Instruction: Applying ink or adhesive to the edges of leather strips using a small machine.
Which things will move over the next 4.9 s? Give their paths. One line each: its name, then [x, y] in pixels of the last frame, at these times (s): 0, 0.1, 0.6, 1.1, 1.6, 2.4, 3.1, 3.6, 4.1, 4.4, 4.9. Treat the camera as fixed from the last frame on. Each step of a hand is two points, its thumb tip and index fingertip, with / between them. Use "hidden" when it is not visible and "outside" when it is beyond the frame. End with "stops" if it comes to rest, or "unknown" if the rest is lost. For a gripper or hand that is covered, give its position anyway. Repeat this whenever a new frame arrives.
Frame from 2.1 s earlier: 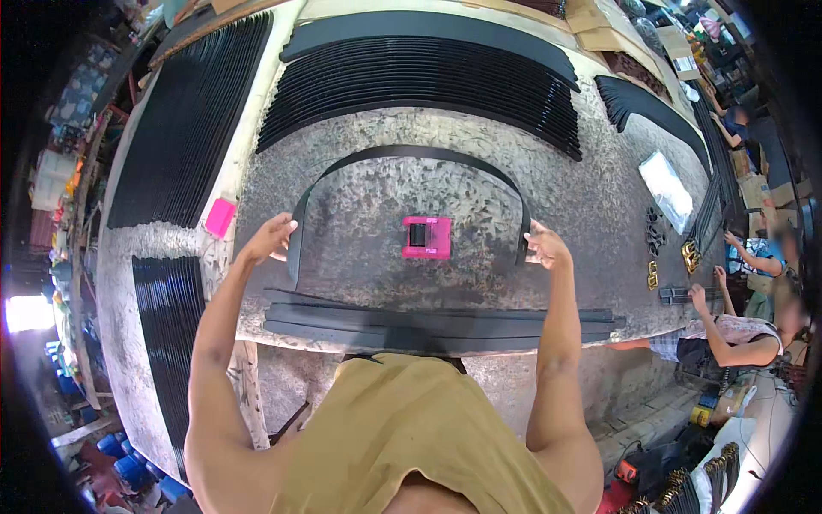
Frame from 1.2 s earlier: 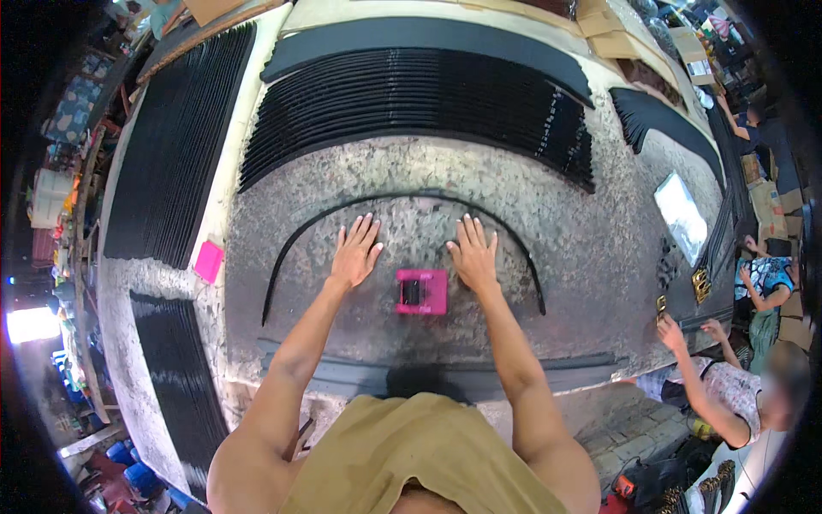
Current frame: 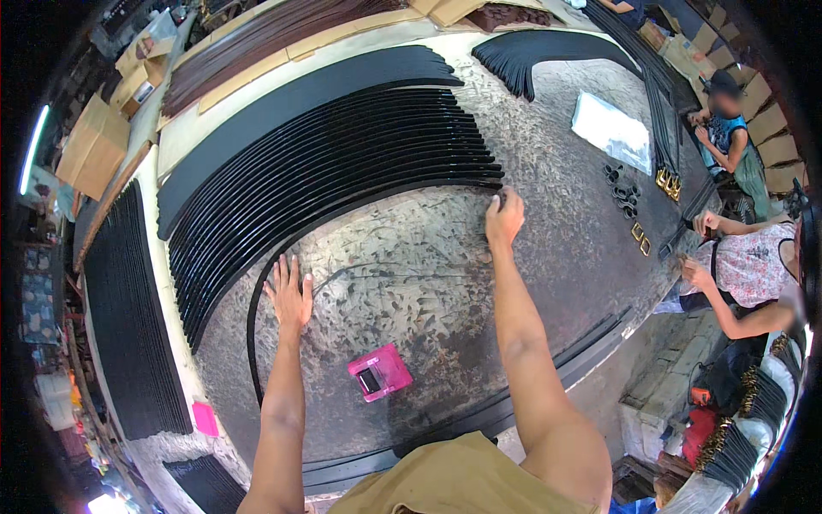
black leather strip: [340, 212] [336, 212] [318, 225] [327, 220] [339, 214] [310, 233] [282, 253] [291, 244] stops
right hand: [488, 198]/[503, 183] [494, 194]/[513, 179] [438, 217]/[441, 202] [414, 224]/[415, 201] [496, 193]/[507, 179] [299, 288]/[288, 269] [289, 284]/[287, 260] [385, 293]/[387, 268] [430, 441]/[427, 420] [467, 422]/[460, 408] [455, 425]/[451, 405]

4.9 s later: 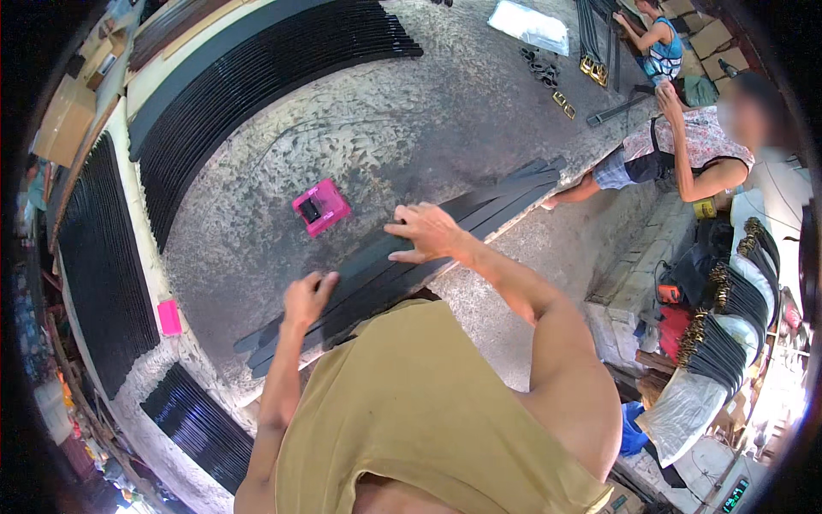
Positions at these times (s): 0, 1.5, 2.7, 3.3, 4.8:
black leather strip: [392, 248] [377, 198] [354, 215] [402, 199] [436, 175]
left hand: [333, 277]/[319, 287] [317, 200]/[308, 201] [230, 229]/[234, 230] [260, 329]/[254, 325] [303, 252]/[269, 240]
right hand: [399, 250]/[392, 227] [363, 203]/[380, 201] [347, 212]/[362, 204] [544, 112]/[533, 92] [369, 204]/[347, 195]

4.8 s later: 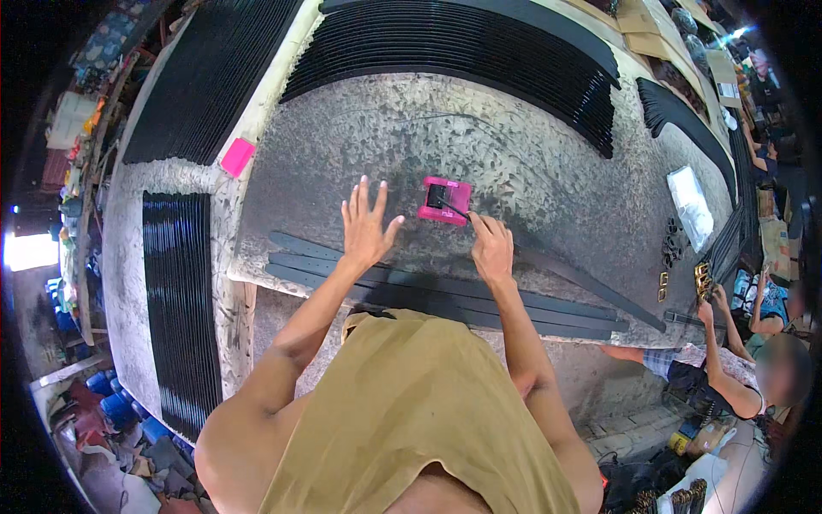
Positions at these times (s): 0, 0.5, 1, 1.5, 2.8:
black leather strip: [546, 261] [553, 256] [563, 248] [563, 254] [495, 214]
left hand: [400, 219]/[384, 184] [445, 203]/[452, 179] [454, 193]/[452, 189] [442, 193]/[438, 189] [343, 185]/[353, 176]
right hand: [482, 234]/[474, 212] [483, 215]/[472, 197] [485, 209]/[472, 188] [471, 206]/[462, 188] [468, 211]/[454, 187]

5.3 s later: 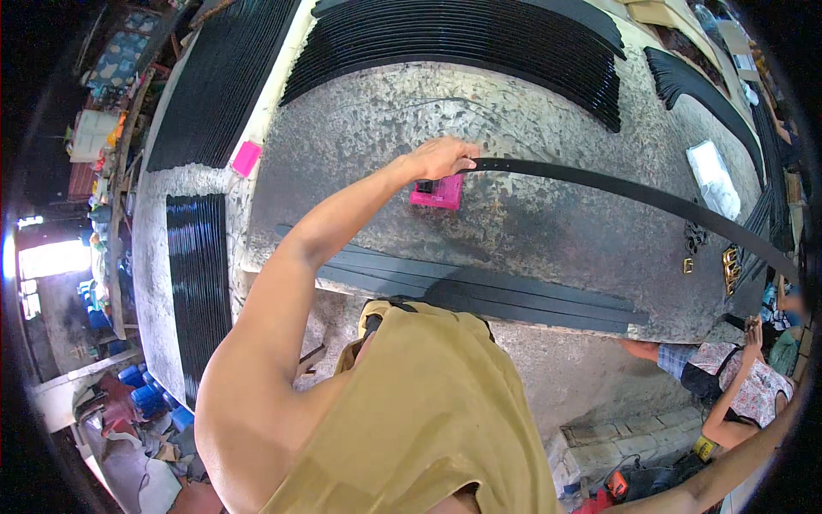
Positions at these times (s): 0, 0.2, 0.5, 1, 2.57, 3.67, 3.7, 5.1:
black leather strip: [652, 198] [636, 210] [553, 195] [420, 177] [452, 112] [453, 78] [455, 78] [441, 73]
left hand: [470, 166]/[468, 159] [449, 172]/[449, 165] [386, 176]/[389, 170] [269, 194]/[271, 186] [304, 167]/[311, 171] [433, 106]/[432, 86] [433, 106]/[431, 86] [376, 135]/[362, 119]

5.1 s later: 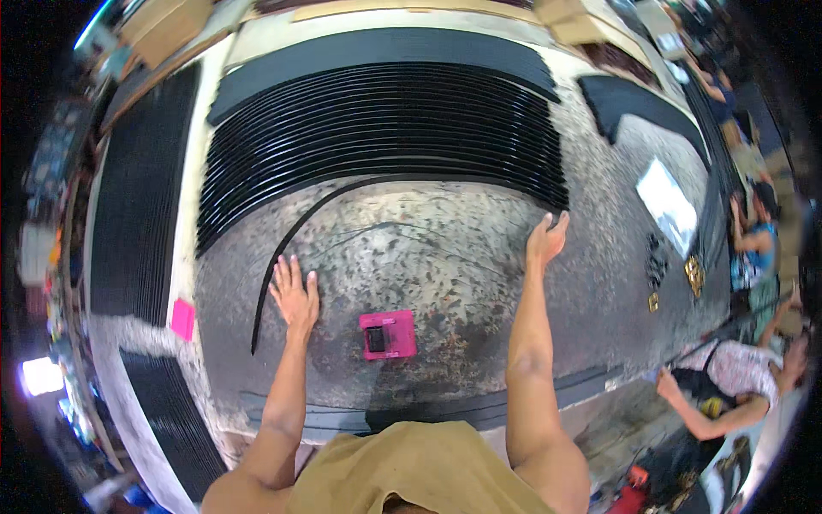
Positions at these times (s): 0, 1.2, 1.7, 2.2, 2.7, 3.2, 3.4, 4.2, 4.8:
black leather strip: [366, 182] [362, 182] [391, 182] [367, 184] stops
black leather strip: hidden hidden hidden hidden [442, 389] [425, 392] [425, 390] [457, 349] [443, 350]
left hand: [312, 275]/[292, 257] [249, 253]/[226, 246] [258, 289]/[240, 276] [274, 383]/[258, 371] [320, 372]/[313, 373] [371, 402]/[367, 391] [367, 397]/[359, 386] [407, 411]/[401, 400] [390, 323]/[383, 313]
right hand: [544, 212]/[560, 208] [385, 220]/[389, 197] [553, 220]/[577, 217] [535, 227]/[559, 222] [441, 379]/[449, 359] [437, 392]/[434, 381] [432, 396]/[435, 384] [443, 341]/[455, 332] [427, 357]/[439, 355]

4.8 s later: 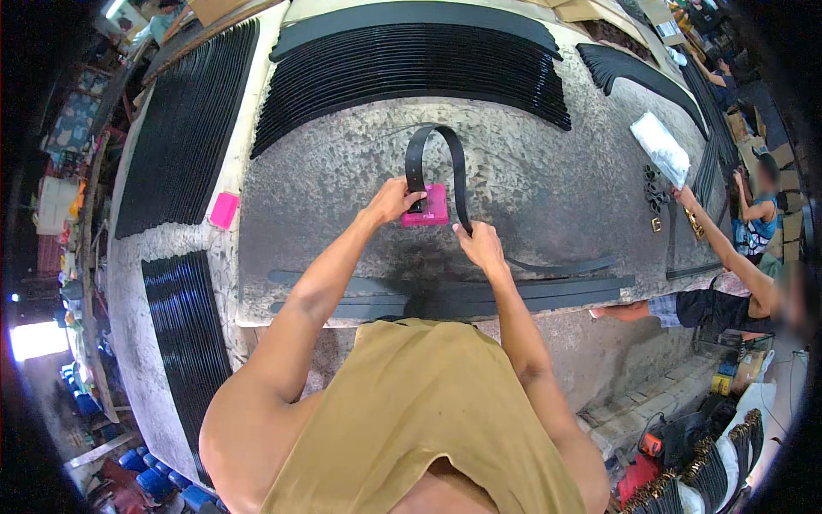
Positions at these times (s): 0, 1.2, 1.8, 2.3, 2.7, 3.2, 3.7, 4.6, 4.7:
black leather strip: [467, 229] [445, 233] [448, 160] [542, 243] [543, 249] [538, 240] [541, 232] [545, 222] [536, 222]
left hand: [423, 195]/[416, 190] [339, 163]/[350, 163] [274, 272]/[272, 264] [412, 247]/[409, 242] [431, 230]/[431, 222] [410, 231]/[402, 197] [389, 255]/[377, 232] [425, 201]/[421, 198] [408, 203]/[405, 200]
right hand: [455, 225]/[465, 232] [435, 230]/[445, 226] [579, 194]/[578, 181] [658, 250]/[666, 227] [460, 245]/[454, 225] [463, 229]/[451, 211] [460, 211]/[448, 198] [452, 205]/[439, 191] [434, 207]/[423, 193]

